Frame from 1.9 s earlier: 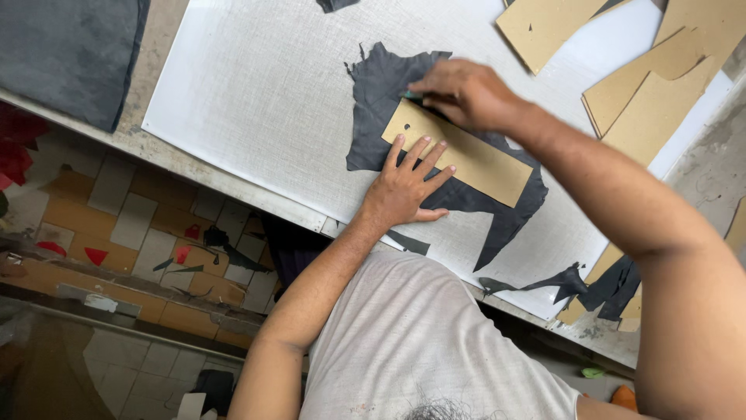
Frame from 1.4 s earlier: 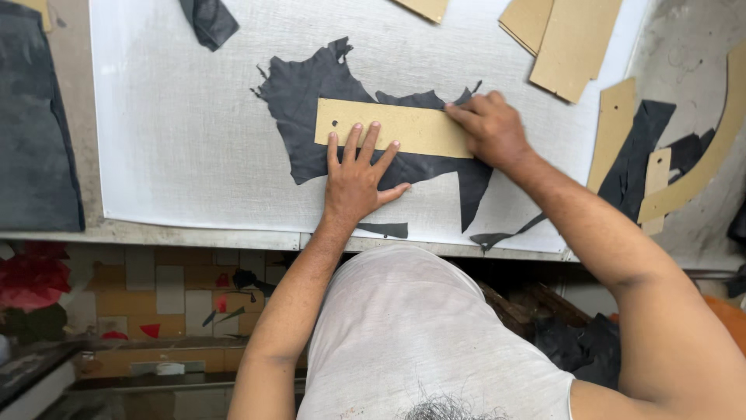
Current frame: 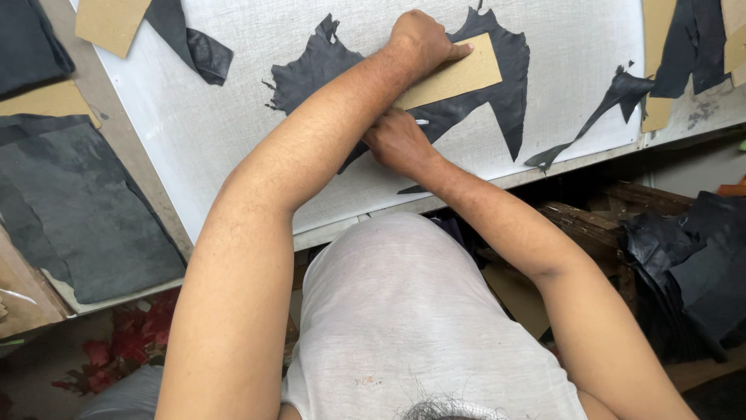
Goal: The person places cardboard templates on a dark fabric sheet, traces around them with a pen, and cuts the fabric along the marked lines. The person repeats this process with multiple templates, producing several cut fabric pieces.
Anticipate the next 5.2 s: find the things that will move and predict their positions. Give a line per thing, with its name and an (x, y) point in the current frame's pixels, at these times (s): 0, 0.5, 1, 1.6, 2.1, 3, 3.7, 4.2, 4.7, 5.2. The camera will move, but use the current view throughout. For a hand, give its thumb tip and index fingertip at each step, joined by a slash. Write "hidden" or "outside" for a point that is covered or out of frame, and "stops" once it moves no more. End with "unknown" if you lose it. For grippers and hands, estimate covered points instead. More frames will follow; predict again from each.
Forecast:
rectangular cardboard template with a hole: (429, 84) (429, 84) (429, 84) (429, 84) (340, 27) (259, 66) stops
teal craft knife: (517, 88) (512, 82) (565, 112) (578, 158) (659, 181) (542, 96) (503, 123) (479, 81) (421, 113) (37, 147)
jagged dark fabric piece: (420, 111) (420, 111) (430, 109) (550, 144) (612, 189) hidden hidden hidden hidden hidden
smooth dark rectangular fabric strip: hidden hidden hidden (398, 73) (398, 73) (398, 73) (398, 73) (393, 79) (412, 99) (175, 170)
wrinkled dark rectangular fabric strip: (682, 44) (682, 44) (682, 44) (682, 44) (682, 44) (582, 29) (427, 143) (390, 88) (380, 124) (104, 218)
left hand: (419, 58)/(471, 47) (421, 51)/(471, 39) (295, 80)/(289, 69) (477, 126)/(485, 107) (344, 72)/(329, 35) (428, 149)/(437, 140) (376, 165)/(380, 144) (336, 95)/(313, 65) (325, 165)/(318, 157) (104, 286)/(71, 284)
right hand: (375, 131)/(357, 122) (521, 77)/(510, 76) (550, 97)/(560, 87) (557, 149)/(572, 136) (653, 197)/(659, 175) (552, 70)/(543, 59) (480, 122)/(492, 111) (463, 80)/(475, 51) (412, 125)/(406, 105) (87, 145)/(63, 126)

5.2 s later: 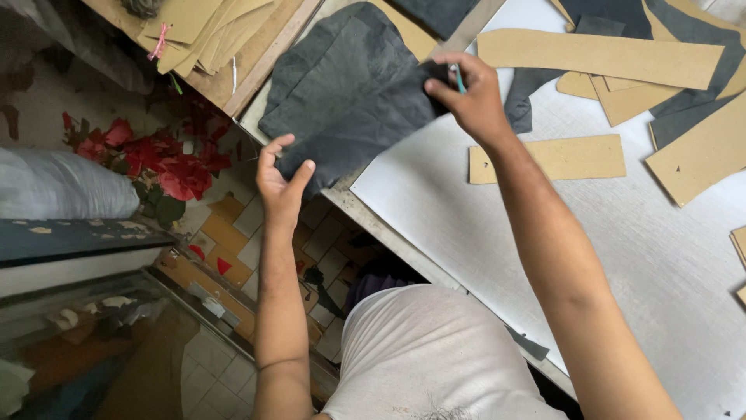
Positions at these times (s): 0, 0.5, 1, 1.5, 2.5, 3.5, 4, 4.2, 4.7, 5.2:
rectangular cardboard template with a hole: (548, 159) (548, 159) (585, 192) outside outside stops
teal craft knife: (458, 78) (589, 223) (648, 315) (655, 303) (621, 263) outside stops
left hand: (313, 162)/(296, 137) (446, 184)/(449, 153) (517, 208)/(537, 180) (495, 32)/outside (546, 68)/(521, 31) (551, 264)/(569, 232) (549, 289)/(570, 251) (565, 306)/(589, 267) (550, 349)/(576, 352) (572, 358)/(592, 370)
right hand: (433, 90)/(439, 70) (591, 211)/(581, 199) (666, 300)/(670, 295) (677, 290)/(681, 285) (651, 263)/(649, 255) (713, 358)/outside (697, 365)/(741, 367) (676, 360)/(720, 374) (634, 368)/(675, 385) outside

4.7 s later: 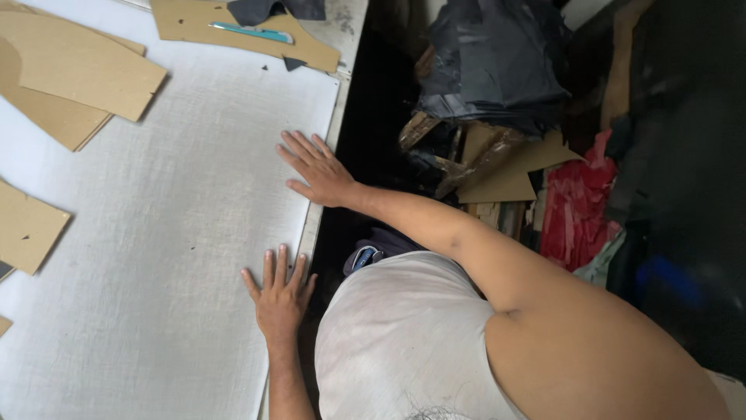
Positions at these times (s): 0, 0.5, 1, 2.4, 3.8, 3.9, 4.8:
long notched dark fabric piece: hidden (476, 48) (425, 40) (146, 381) (118, 400) (120, 398) (73, 411)
left hand: (315, 277)/(303, 255) (307, 268)/(306, 252) (295, 258)/(278, 243) (199, 366)/(208, 319) outside outside (242, 275)/(237, 277)
right hand: (288, 183)/(280, 144) (481, 84)/(481, 64) (394, 76)/(392, 75) (206, 316)/(204, 305) (219, 215)/(203, 196) (219, 213)/(205, 195) (227, 194)/(218, 190)

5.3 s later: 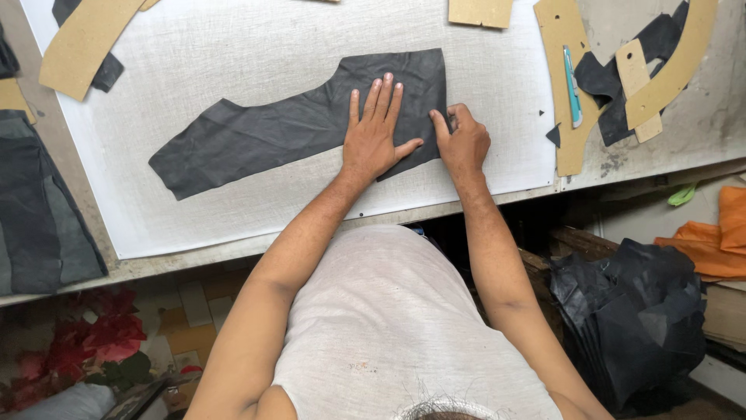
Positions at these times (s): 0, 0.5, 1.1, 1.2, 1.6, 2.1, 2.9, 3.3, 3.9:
teal craft knife: (572, 86) (572, 86) (572, 86) (572, 86) (572, 86) (600, 81) (586, 70) (550, 67) (559, 66)
left hand: (422, 143)/(398, 87) (432, 127)/(404, 76) (450, 143)/(434, 79) (425, 135)/(401, 75) (389, 121)/(362, 66) (411, 109)/(391, 50) (420, 108)/(401, 51) (395, 116)/(375, 68) (221, 169)/(168, 152)
right hand: (437, 114)/(450, 117) (463, 120)/(461, 114) (483, 128)/(476, 113) (480, 129)/(473, 115) (528, 107)/(537, 92) (593, 110)/(608, 88) (593, 84)/(583, 87) (540, 73)/(561, 44) (459, 99)/(462, 76)

